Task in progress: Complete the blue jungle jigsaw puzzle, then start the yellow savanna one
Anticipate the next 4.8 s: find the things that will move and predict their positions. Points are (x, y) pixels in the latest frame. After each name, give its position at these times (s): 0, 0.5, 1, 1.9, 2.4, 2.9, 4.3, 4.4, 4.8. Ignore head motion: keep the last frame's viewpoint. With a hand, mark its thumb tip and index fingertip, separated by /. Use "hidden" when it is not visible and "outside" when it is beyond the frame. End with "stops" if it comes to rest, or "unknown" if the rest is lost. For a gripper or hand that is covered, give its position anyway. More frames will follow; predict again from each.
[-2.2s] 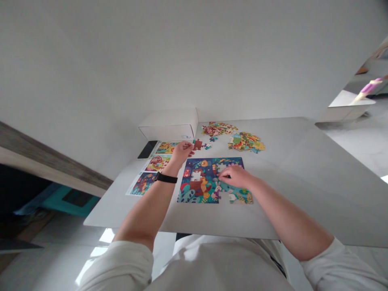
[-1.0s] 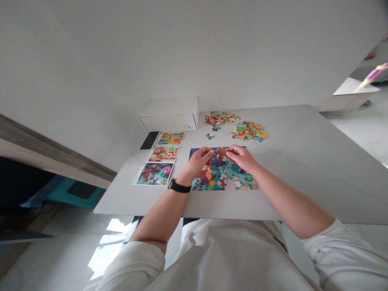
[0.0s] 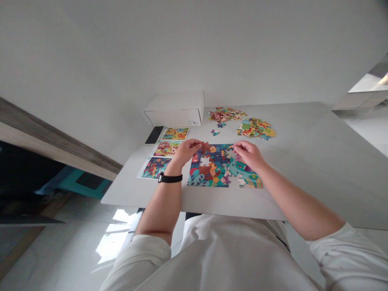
reddish-brown puzzle piece: (206, 148) (205, 160) (205, 161) (204, 162) (204, 162) (204, 161) hidden hidden hidden
purple, teal and white puzzle piece: (215, 132) (215, 132) (215, 132) (215, 132) (215, 132) (215, 132) (230, 147) (229, 149) (230, 154)
left hand: (203, 146)/(202, 146) (201, 158)/(202, 159) (201, 159)/(202, 159) (207, 164)/(206, 159) (206, 164)/(205, 160) (208, 157)/(206, 157) (226, 146)/(222, 146) (225, 148)/(221, 149) (226, 153)/(223, 153)
right hand: (233, 148)/(232, 149) (232, 148)/(232, 150) (231, 150)/(230, 152) (231, 152)/(230, 152) (230, 152)/(230, 153) (229, 157)/(227, 157) (237, 145)/(234, 140) (236, 148)/(234, 141) (233, 161)/(229, 157)

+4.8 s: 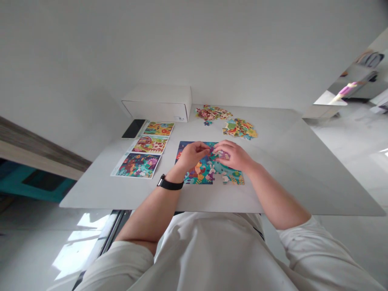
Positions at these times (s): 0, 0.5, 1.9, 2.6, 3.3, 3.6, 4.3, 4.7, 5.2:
purple, teal and white puzzle piece: (215, 152) (214, 155) (217, 176) (219, 177) hidden hidden hidden hidden hidden
navy and teal puzzle piece: (208, 123) (208, 123) (208, 123) (208, 123) (208, 123) (208, 123) (207, 123) (208, 125) (216, 140)
left hand: (211, 151)/(208, 151) (210, 151)/(209, 150) (213, 174)/(213, 169) (216, 175)/(213, 170) (208, 154)/(210, 156) (202, 128)/(201, 127) (207, 127)/(207, 118) (205, 124)/(205, 120) (213, 139)/(207, 137)
right hand: (217, 158)/(214, 155) (222, 163)/(217, 159) (221, 184)/(219, 181) (226, 180)/(224, 182) (225, 176)/(220, 173) (221, 152)/(216, 150) (221, 155)/(215, 152) (222, 154)/(216, 152) (221, 149)/(224, 137)

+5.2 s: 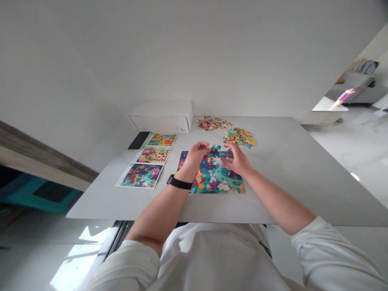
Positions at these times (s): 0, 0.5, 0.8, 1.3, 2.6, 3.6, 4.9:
navy and teal puzzle piece: (216, 150) (219, 153) (220, 153) (217, 154) (219, 162) (218, 162) hidden
left hand: (213, 149)/(208, 147) (216, 153)/(210, 152) (215, 150)/(210, 152) (214, 151)/(210, 152) (206, 155)/(208, 150) (214, 167)/(219, 166) unknown
right hand: (222, 158)/(223, 146) (223, 159)/(221, 151) (224, 158)/(223, 149) (223, 160)/(220, 150) (221, 164)/(221, 159) (219, 164)/(216, 161) (219, 169)/(216, 162)

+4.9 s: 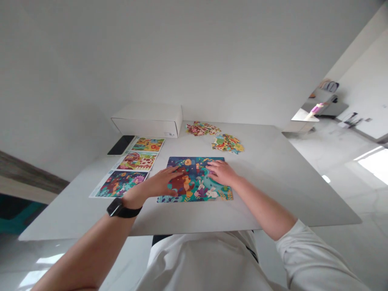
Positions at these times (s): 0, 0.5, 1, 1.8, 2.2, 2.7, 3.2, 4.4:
blue jungle jigsaw puzzle: (196, 178) (196, 177) (226, 183) (278, 178) (280, 172) (275, 157) (267, 143) (262, 140)
right hand: (208, 176)/(205, 168) (212, 179)/(209, 168) (240, 184)/(237, 174) (288, 198)/(289, 187) (287, 190)/(289, 179) (279, 173)/(281, 164) (271, 158)/(273, 150) (231, 144)/(229, 137)

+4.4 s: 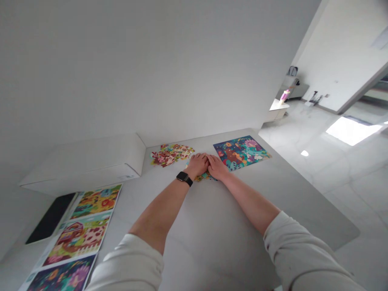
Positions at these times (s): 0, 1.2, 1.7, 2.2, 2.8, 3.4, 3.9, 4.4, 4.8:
pile of yellow savanna puzzle pieces: (206, 170) (182, 177) (180, 182) (176, 190) stops
yellow puzzle piece: hidden hidden hidden (177, 196) (184, 211) (184, 213) (184, 216) (188, 230) (193, 243)
left hand: (208, 161)/(209, 158) (176, 191)/(168, 174) (164, 195)/(162, 184) (171, 196)/(171, 200) (176, 214)/(177, 212) (178, 218)/(177, 214) (175, 220)/(177, 217) (178, 227)/(178, 221) (185, 238)/(185, 228)
right hand: (209, 165)/(206, 156) (196, 184)/(195, 171) (196, 181)/(194, 166) (181, 201)/(173, 185) (192, 216)/(181, 204) (192, 219)/(183, 208) (193, 223)/(182, 211) (197, 234)/(191, 230) (204, 248)/(197, 244)

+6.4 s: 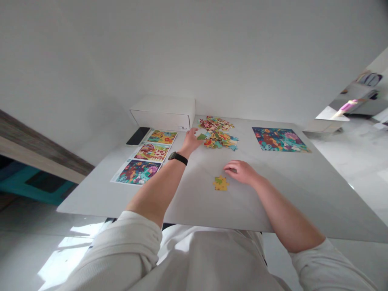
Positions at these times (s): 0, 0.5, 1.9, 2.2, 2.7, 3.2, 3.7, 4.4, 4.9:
green puzzle piece: (201, 137) (222, 160) (234, 158) (236, 153) (239, 154) stops
left hand: (203, 142)/(199, 131) (218, 164)/(224, 150) (224, 178)/(225, 172) (219, 187)/(224, 179) (218, 193)/(226, 185) (220, 171)/(221, 168) (210, 162)/(212, 158) stops
right hand: (226, 171)/(223, 171) (225, 159)/(225, 163) (238, 161)/(235, 158) (240, 157)/(237, 154) (243, 157)/(239, 154) (247, 154)/(243, 150) (239, 152)/(240, 146) (233, 146)/(232, 138) (238, 140)/(235, 136)

